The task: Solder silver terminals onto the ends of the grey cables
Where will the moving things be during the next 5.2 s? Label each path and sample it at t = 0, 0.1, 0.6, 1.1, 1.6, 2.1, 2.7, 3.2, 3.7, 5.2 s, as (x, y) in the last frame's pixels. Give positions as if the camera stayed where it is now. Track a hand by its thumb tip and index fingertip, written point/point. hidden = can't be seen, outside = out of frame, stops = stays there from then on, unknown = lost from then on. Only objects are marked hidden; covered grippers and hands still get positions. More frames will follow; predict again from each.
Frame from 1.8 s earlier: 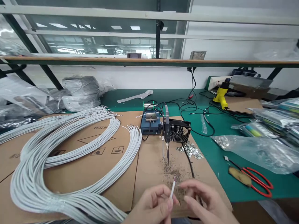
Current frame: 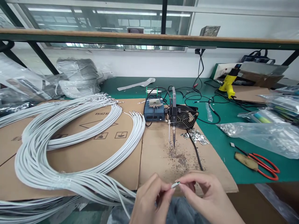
grey cable: (174, 185) (174, 184) (171, 181) (173, 183) (167, 180) (173, 196) (178, 203) (176, 195) (171, 192) hidden
left hand: (169, 186)/(170, 197) (167, 186)/(168, 197) (177, 186)/(169, 195) (168, 185)/(170, 196) (166, 183)/(168, 189) (170, 197)/(173, 208) (181, 207)/(176, 216) (174, 196)/(174, 212) (177, 196)/(167, 207) unknown
right hand: (180, 183)/(177, 190) (179, 182)/(178, 188) (173, 178)/(176, 184) (174, 182)/(182, 189) (178, 187)/(178, 193) (180, 193)/(172, 201) (182, 198)/(177, 200) (181, 193)/(184, 202) (207, 167)/(211, 187) unknown

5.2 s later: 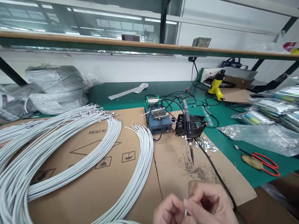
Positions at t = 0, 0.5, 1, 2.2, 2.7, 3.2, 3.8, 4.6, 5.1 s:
grey cable: hidden (203, 207) (226, 208) (212, 210) (210, 204) (207, 199) (205, 196) (189, 198) (180, 199)

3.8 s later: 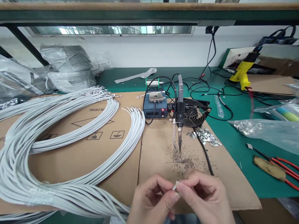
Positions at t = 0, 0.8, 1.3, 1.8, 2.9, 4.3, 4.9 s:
grey cable: (175, 187) (160, 185) (154, 184) (156, 182) stops
silver terminal: hidden hidden (212, 143) (198, 152) (181, 153) stops
right hand: (178, 181)/(186, 199) (230, 147)/(228, 148) (215, 143)/(216, 145) (197, 151)/(197, 156) (180, 152)/(181, 154) stops

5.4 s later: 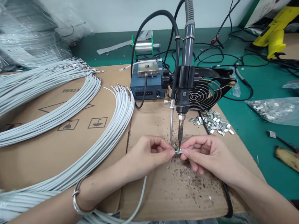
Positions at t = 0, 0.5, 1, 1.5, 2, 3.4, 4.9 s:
grey cable: (143, 190) (143, 193) (143, 194) (143, 194) (143, 195) (143, 202) (143, 208)
silver terminal: (180, 151) (181, 150) (181, 150) (181, 150) (180, 149) (184, 156) (184, 159)
left hand: (178, 152)/(173, 158) (178, 153)/(173, 158) (178, 152)/(172, 157) (178, 151)/(172, 157) (177, 151)/(173, 156) (180, 158)/(178, 164) (181, 161)/(177, 167)
right hand: (180, 154)/(181, 153) (180, 151)/(181, 152) (180, 151)/(182, 151) (182, 147)/(183, 150) (181, 151)/(182, 152) (178, 163)/(183, 160) (192, 161)/(191, 163)

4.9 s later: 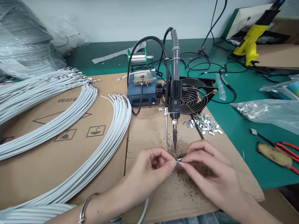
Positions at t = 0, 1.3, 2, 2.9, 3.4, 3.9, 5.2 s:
grey cable: (145, 209) (144, 213) (145, 206) (146, 195) stops
silver terminal: (180, 160) (179, 163) (178, 160) (176, 151) stops
left hand: (177, 162)/(174, 168) (177, 166)/(175, 173) (177, 163)/(175, 170) (174, 154)/(171, 159) stops
right hand: (187, 161)/(186, 163) (189, 165)/(184, 168) (176, 158)/(180, 160) (176, 150)/(179, 153) stops

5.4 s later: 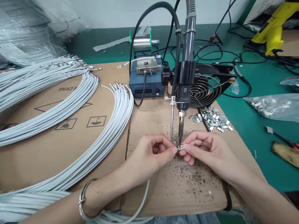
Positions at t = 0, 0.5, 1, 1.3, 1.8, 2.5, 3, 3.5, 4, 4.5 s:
grey cable: (147, 192) (147, 191) (147, 190) (146, 194) (146, 202) (146, 200) (147, 189) stops
silver terminal: (181, 147) (182, 148) (180, 148) (182, 150) (183, 161) (186, 157) (181, 148) stops
left hand: (179, 151)/(175, 156) (179, 151)/(175, 156) (179, 151)/(175, 156) (181, 153)/(177, 158) (183, 163)/(180, 169) (181, 161)/(178, 167) (178, 149)/(174, 155) stops
right hand: (181, 146)/(184, 149) (182, 148)/(184, 149) (181, 147)/(183, 149) (182, 149)/(184, 150) (193, 159)/(188, 163) (187, 156)/(187, 155) (180, 149)/(182, 151) stops

